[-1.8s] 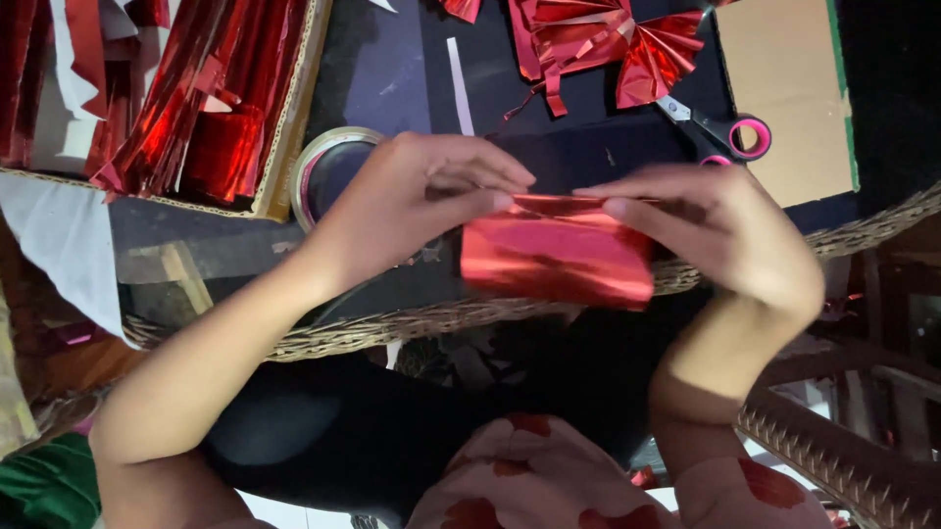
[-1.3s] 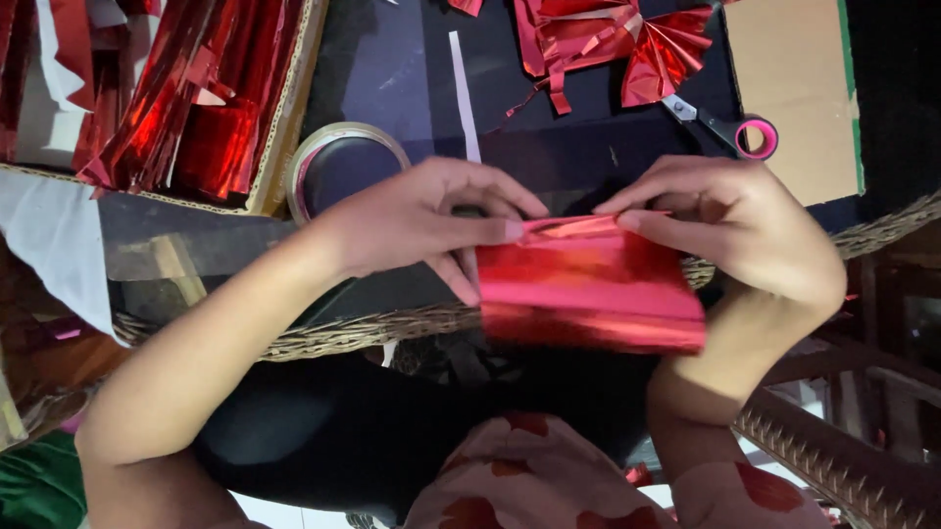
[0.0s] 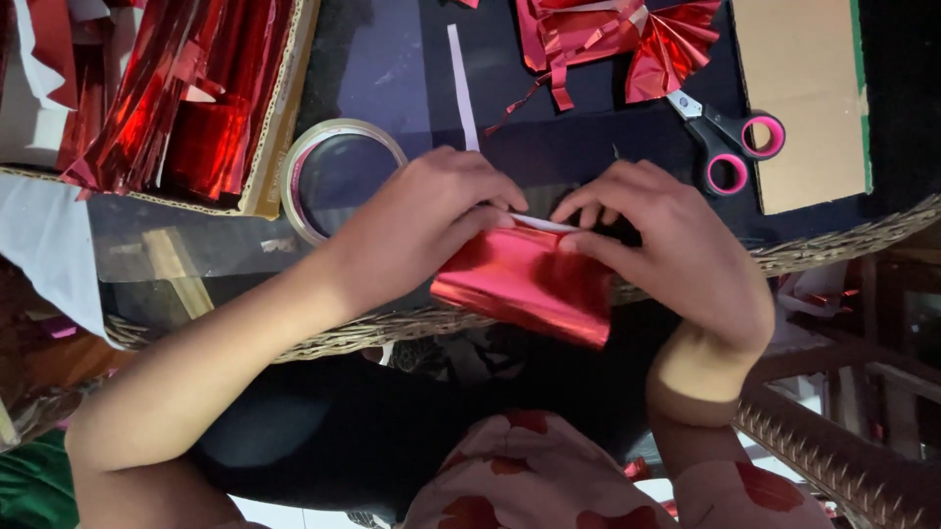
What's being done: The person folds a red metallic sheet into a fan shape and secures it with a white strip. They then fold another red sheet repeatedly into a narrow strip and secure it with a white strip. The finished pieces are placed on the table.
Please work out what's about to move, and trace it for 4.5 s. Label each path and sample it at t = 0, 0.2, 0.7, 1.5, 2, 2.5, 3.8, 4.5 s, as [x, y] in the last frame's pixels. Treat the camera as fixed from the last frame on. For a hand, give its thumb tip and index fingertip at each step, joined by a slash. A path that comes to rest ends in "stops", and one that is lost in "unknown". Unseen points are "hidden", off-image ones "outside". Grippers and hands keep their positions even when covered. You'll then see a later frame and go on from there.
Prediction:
red metallic sheet with white backing: [526, 279] [533, 280] [530, 291] [546, 288] [543, 264] [589, 162] [548, 174] [553, 183]
left hand: [509, 212]/[523, 213] [514, 213]/[533, 222] [523, 227]/[540, 239] [516, 250]/[536, 242] [506, 206]/[549, 190] [542, 230]/[555, 224] [531, 229]/[535, 222] [507, 241]/[516, 247]
right hand: [562, 243]/[556, 223] [546, 234]/[540, 204] [561, 245]/[549, 242] [583, 248]/[569, 236] [629, 204]/[621, 193] [667, 416]/[647, 238] [557, 217]/[555, 212] [574, 244]/[567, 234]

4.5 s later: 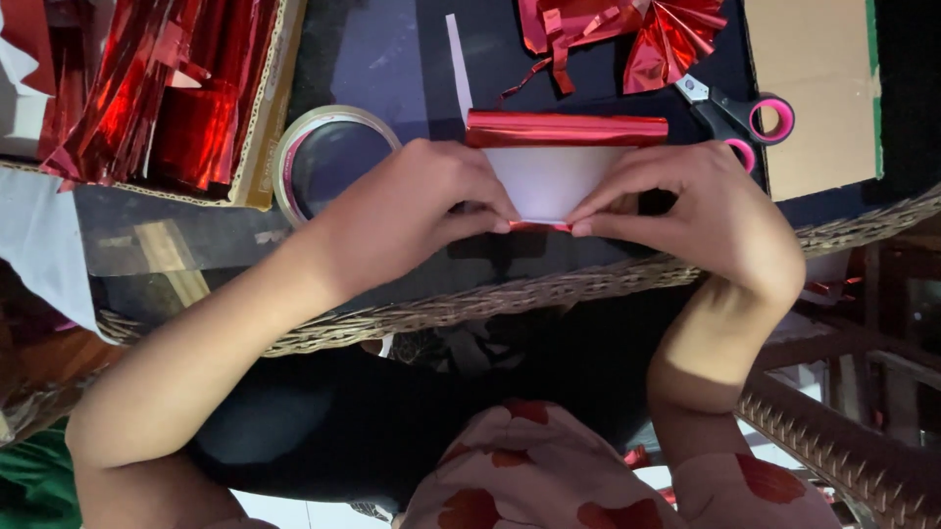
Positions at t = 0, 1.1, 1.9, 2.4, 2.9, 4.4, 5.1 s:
red metallic sheet with white backing: [556, 169] [565, 165] [566, 153] [546, 259] [547, 263] [554, 275] [566, 258]
left hand: [509, 230]/[518, 236] [497, 212]/[529, 222] [525, 197]/[543, 189] [506, 197]/[519, 204] [519, 202]/[497, 216] [527, 245]/[535, 237] [519, 205]/[534, 197]
right hand: [578, 233]/[570, 222] [613, 238]/[592, 228] [614, 197]/[611, 181] [600, 203]/[597, 201] [563, 219]/[592, 206] [603, 237]/[562, 199] [598, 193]/[578, 183]

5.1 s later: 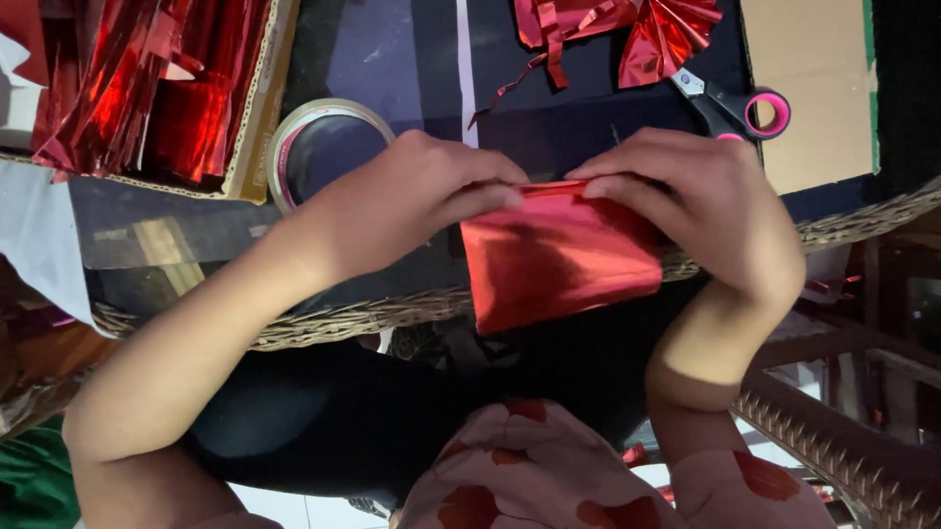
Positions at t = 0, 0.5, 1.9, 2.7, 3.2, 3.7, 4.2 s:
red metallic sheet with white backing: [562, 253] [533, 257] [552, 239] [560, 117] [549, 150] stops
left hand: [515, 199]/[530, 192] [504, 195]/[524, 192] [489, 179]/[513, 167] [492, 161]/[510, 165] [500, 195]/[495, 203] [481, 199]/[492, 205] [468, 202]/[502, 202]
right hand: [594, 187]/[574, 177] [602, 213]/[572, 199] [608, 164]/[596, 159] [607, 193]/[616, 191] [598, 204]/[591, 190] [594, 210]/[594, 199] [615, 196]/[556, 203]

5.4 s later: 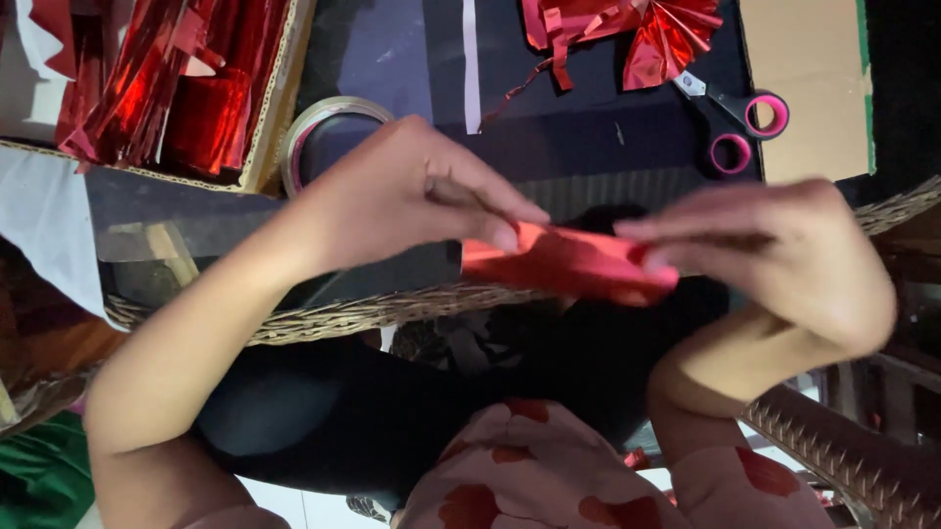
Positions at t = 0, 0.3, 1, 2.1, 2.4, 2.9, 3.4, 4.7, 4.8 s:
red metallic sheet with white backing: [569, 263] [550, 214] [556, 217] [558, 226] [577, 135] [560, 147] [554, 137] [585, 179] [575, 249]
left hand: [520, 243]/[546, 223] [509, 186]/[536, 181] [516, 173]/[508, 185] [468, 196]/[518, 190] [517, 165]/[546, 145] [478, 185]/[503, 195] [512, 168]/[516, 175] [523, 186]/[548, 174] [528, 231]/[555, 210]
right hand: [655, 266]/[622, 234] [608, 205]/[588, 181] [605, 179]/[604, 176] [597, 190]/[588, 184] [611, 142]/[637, 167] [592, 193]/[591, 182] [588, 168]/[588, 160] [645, 188]/[642, 178] [660, 238]/[634, 217]

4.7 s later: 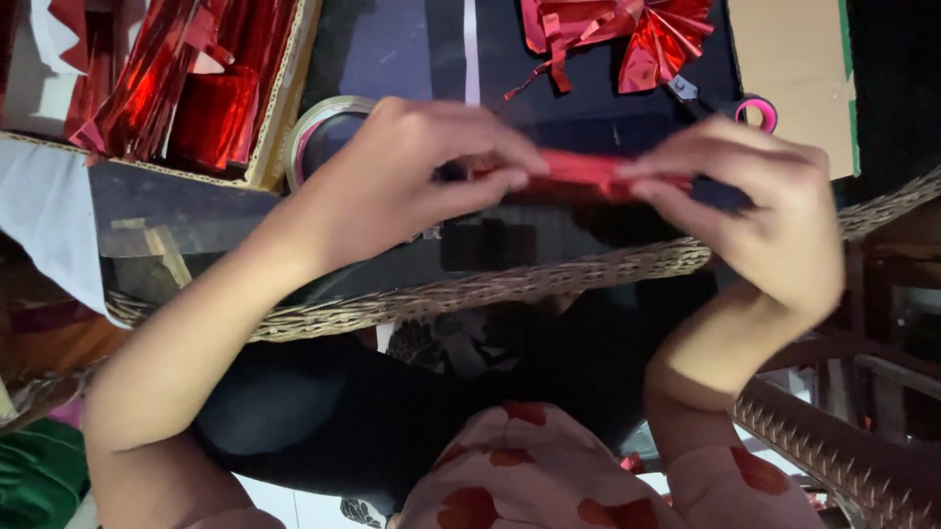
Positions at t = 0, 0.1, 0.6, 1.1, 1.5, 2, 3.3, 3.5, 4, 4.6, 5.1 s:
red metallic sheet with white backing: [579, 175] [570, 242] [555, 240] [551, 221] [549, 215] [547, 221] [565, 142] [563, 174] [554, 165] [556, 171] [556, 157]
left hand: [520, 181]/[545, 170] [525, 223]/[551, 204] [505, 226]/[527, 218] [500, 190]/[509, 192] [481, 185]/[478, 199] [518, 195]/[526, 181] [545, 174]/[539, 179] [501, 192]/[517, 201] [520, 190]/[513, 190] [510, 176]/[522, 189] [473, 176]/[520, 166]
right hand: [637, 184]/[634, 175] [652, 232]/[627, 212] [615, 237]/[595, 222] [599, 193]/[610, 185] [594, 187]/[599, 186] [578, 200]/[597, 191] [604, 179]/[623, 197] [592, 219]/[590, 214] [584, 192]/[583, 177] [581, 205]/[583, 188] [595, 183]/[587, 170]

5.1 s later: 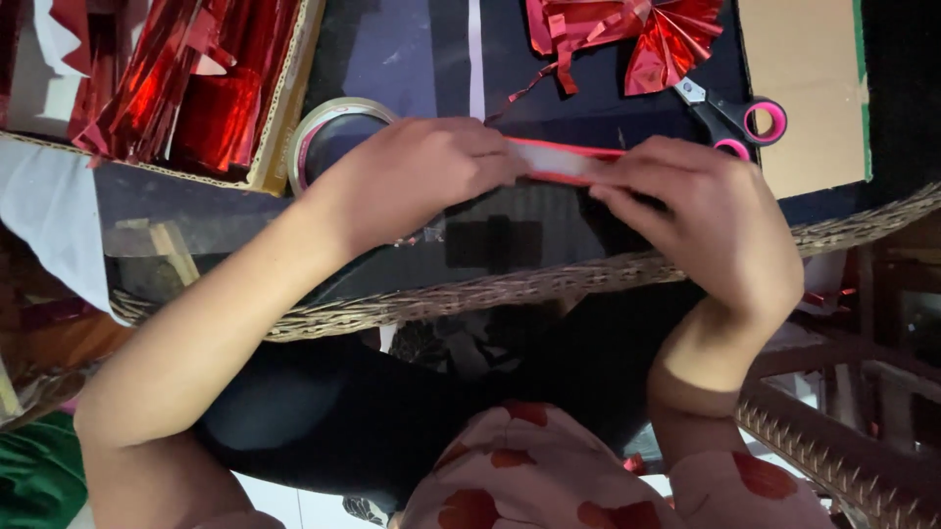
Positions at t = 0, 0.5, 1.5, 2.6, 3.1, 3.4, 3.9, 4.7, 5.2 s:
red metallic sheet with white backing: [559, 162] [569, 228] [574, 247] [555, 237] [555, 244] [553, 270] [556, 249] [561, 220] [551, 236]
left hand: [475, 180]/[523, 169] [523, 226]/[542, 212] [537, 223]/[566, 210] [541, 215]/[550, 214] [538, 234]/[558, 223] [538, 250]/[551, 265] [524, 229]/[521, 235] [498, 215]/[542, 192] [522, 235]/[543, 206]
right hand: [598, 188]/[590, 174] [628, 229]/[619, 207] [652, 252]/[627, 225] [605, 240]/[586, 212] [594, 237]/[582, 225] [608, 260]/[591, 245] [587, 242]/[585, 237] [596, 225]/[594, 212] [567, 230]/[575, 201]

